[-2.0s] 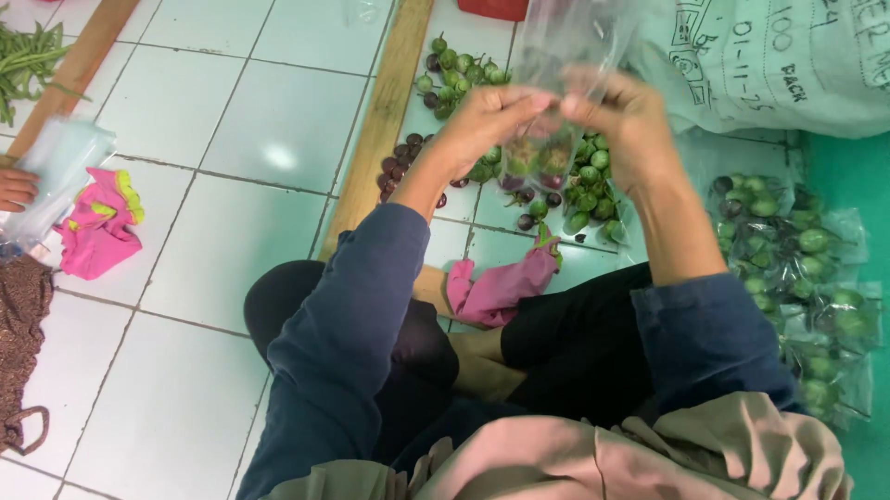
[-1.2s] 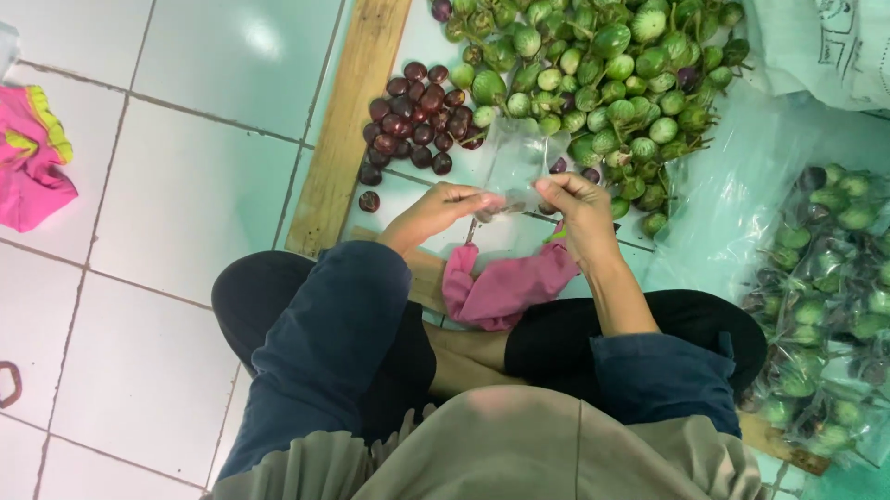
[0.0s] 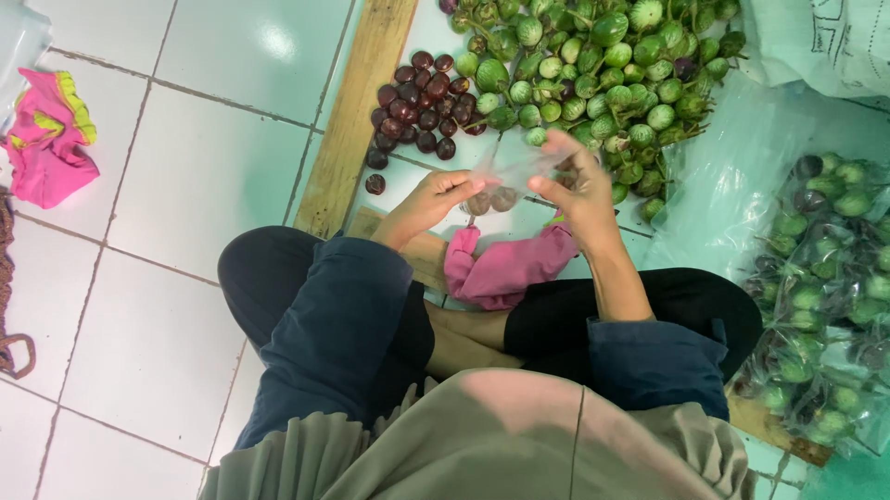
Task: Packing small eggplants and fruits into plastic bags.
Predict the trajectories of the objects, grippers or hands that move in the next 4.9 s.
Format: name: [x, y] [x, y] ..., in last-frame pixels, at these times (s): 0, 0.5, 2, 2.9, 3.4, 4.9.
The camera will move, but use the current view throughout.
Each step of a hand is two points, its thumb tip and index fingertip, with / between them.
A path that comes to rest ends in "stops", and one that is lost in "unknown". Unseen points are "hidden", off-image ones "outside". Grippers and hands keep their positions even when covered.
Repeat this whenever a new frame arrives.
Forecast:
clear plastic bag of eggplants and fruits: [503, 182] [487, 182] [488, 164] [479, 179] stops
left hand: [484, 182]/[500, 181] [471, 160]/[486, 154] [476, 155]/[484, 150] [467, 228]/[482, 208] [440, 240]/[471, 222] [466, 235]/[475, 209]
right hand: [527, 181]/[548, 140] [539, 168]/[543, 158] [506, 167]/[503, 160] [493, 242]/[490, 234] [492, 250]/[492, 238] [495, 234]/[503, 245]

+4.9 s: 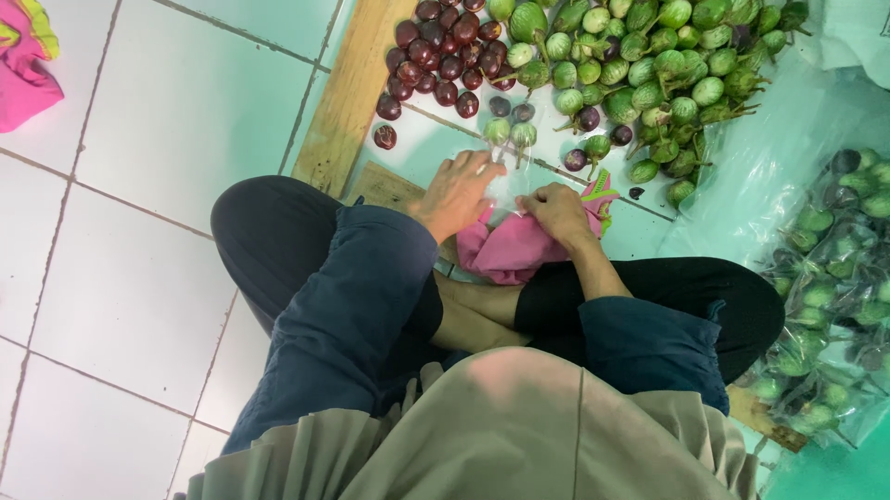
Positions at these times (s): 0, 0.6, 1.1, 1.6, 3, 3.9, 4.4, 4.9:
clear plastic bag of eggplants and fruits: [510, 142] [509, 140] [509, 143] [507, 145] [510, 149] [505, 154] [510, 154] [522, 193]
left hand: [487, 198]/[502, 171] [481, 200]/[484, 199] [472, 186]/[472, 189] [465, 181]/[481, 184] [490, 189]/[492, 185] [488, 188]/[496, 177] [499, 187]/[494, 188] [533, 182]/[522, 184]
right hand: [519, 200]/[525, 212] [505, 213]/[512, 204] [517, 189]/[520, 189] [521, 191]/[514, 189] [522, 186]/[527, 191] [506, 195]/[515, 199] [507, 191]/[523, 182] [526, 187]/[533, 192]

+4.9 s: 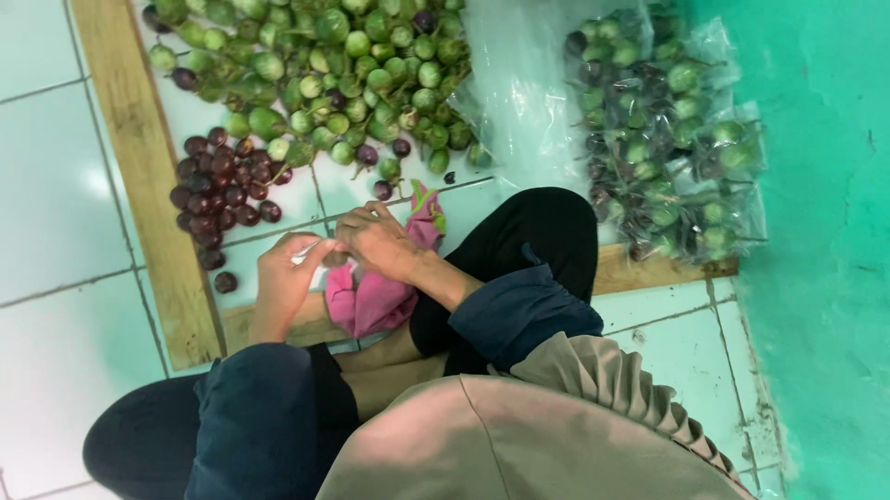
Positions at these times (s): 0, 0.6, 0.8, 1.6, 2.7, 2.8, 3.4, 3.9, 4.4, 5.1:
clear plastic bag of eggplants and fruits: [334, 253] [584, 189] [661, 234] [597, 225] [618, 204] [604, 190] hidden hidden hidden hidden
pink cloth with yellow-green trim: [380, 294] [380, 294] [380, 294] [380, 294] [380, 294] [380, 294] [380, 294] [368, 275] [338, 275] [311, 294]
round dark red-brown fruit: [225, 282] [225, 282] [225, 282] [225, 282] [225, 282] [225, 282] [225, 282] [223, 272] [280, 246] [320, 256]
left hand: [331, 241]/[328, 246] [584, 184]/[566, 157] [671, 238]/[640, 216] [591, 236]/[566, 211] [623, 229]/[601, 178] [609, 220]/[592, 165] [267, 248]/[271, 232] [229, 266]/[231, 267] [273, 242]/[278, 235] [320, 250]/[330, 239]
right hand: [332, 247]/[344, 244] [632, 156]/[620, 162] [705, 214]/[693, 222] [621, 218]/[611, 222] [632, 179]/[638, 167] [610, 168]/[616, 156] [394, 199]/[407, 200] [398, 222]/[409, 221] [358, 218]/[354, 212] [334, 246]/[316, 248]

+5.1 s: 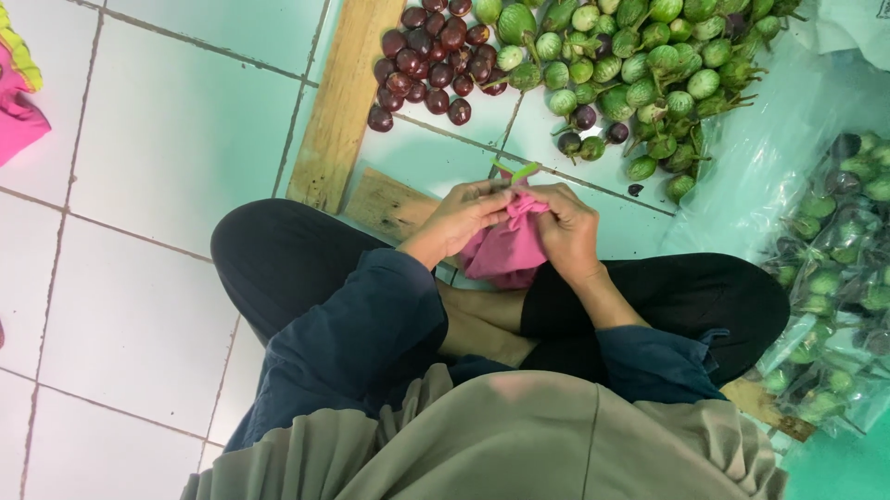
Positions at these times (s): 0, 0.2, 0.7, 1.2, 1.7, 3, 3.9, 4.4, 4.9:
round dark red-brown fruit: [490, 192] [498, 202] [505, 197] [511, 192] stops
left hand: [513, 194]/[516, 185] [507, 181]/[511, 179] [513, 193]/[518, 178] [509, 193]/[516, 188] [514, 189]/[516, 174] [516, 211]/[519, 151] [518, 215]/[527, 161] [521, 207]/[526, 173] [525, 209]/[526, 175]
right hand: [532, 200]/[519, 192] [513, 205]/[522, 162] [518, 203]/[518, 190] [517, 204]/[503, 191] [548, 186]/[549, 167] [523, 204]/[529, 180] [542, 190]/[545, 183] [535, 195]/[542, 182] [525, 198]/[538, 177]

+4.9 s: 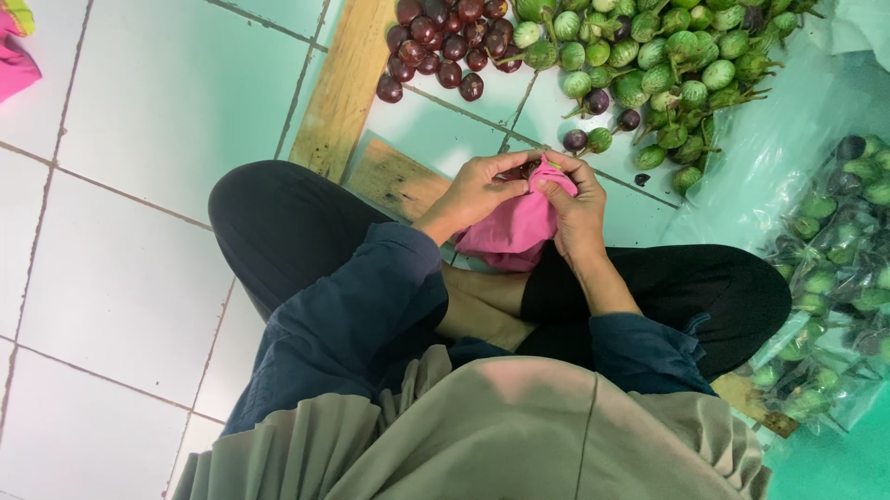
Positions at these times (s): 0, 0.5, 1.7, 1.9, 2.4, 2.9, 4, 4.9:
left hand: [535, 185]/[538, 152] [519, 175]/[522, 144] [526, 175]/[529, 163] [511, 158]/[514, 159] [523, 175]/[529, 167] [517, 181]/[515, 141] [525, 177]/[532, 171] [575, 182]/[562, 173]
right hand: [535, 175]/[549, 155] [559, 160]/[567, 150] [533, 174]/[542, 155] [551, 163]/[556, 140] [518, 183]/[519, 169] [549, 167]/[562, 133] [522, 183]/[514, 163] [571, 199]/[574, 171]

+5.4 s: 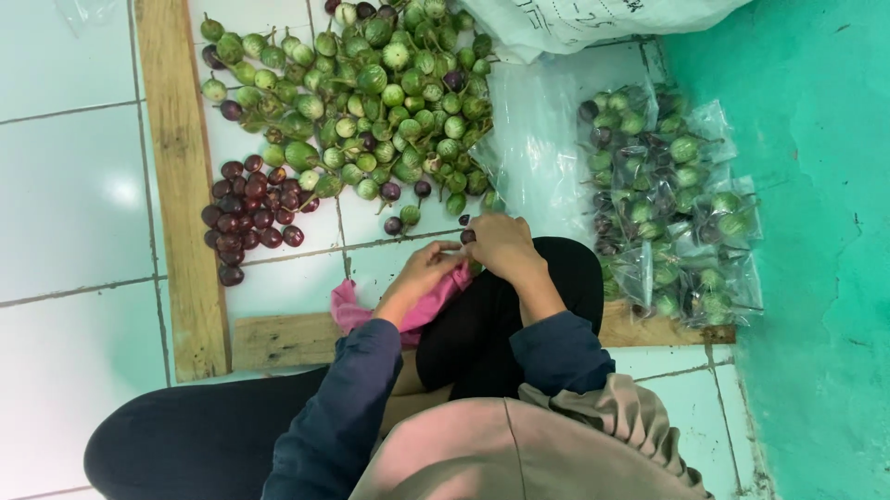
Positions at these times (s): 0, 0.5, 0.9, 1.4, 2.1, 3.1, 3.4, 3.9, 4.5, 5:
round dark red-brown fruit: [467, 236] hidden hidden hidden [356, 306] [341, 265] [330, 280] [340, 314] [309, 272] [314, 253]
clear plastic bag: hidden hidden [528, 130] [417, 153] [352, 298] [355, 309] [354, 317] [372, 277] [357, 207] [342, 171]
left hand: [463, 256]/[461, 244] [447, 282]/[452, 272] [429, 287]/[432, 275] [335, 282]/[333, 259] [291, 266]/[300, 258] [326, 287]/[327, 278] [341, 295]/[338, 277] [338, 292]/[340, 275] [307, 247]/[305, 233] [257, 254]/[250, 234]
right hand: [468, 243]/[470, 232] [521, 163]/[525, 157] [526, 169]/[520, 173] [382, 229]/[388, 226] [323, 313]/[308, 310] [332, 283]/[318, 263] [331, 284]/[316, 274] [346, 251]/[336, 237] [372, 201]/[365, 172] [363, 349]/[336, 316]

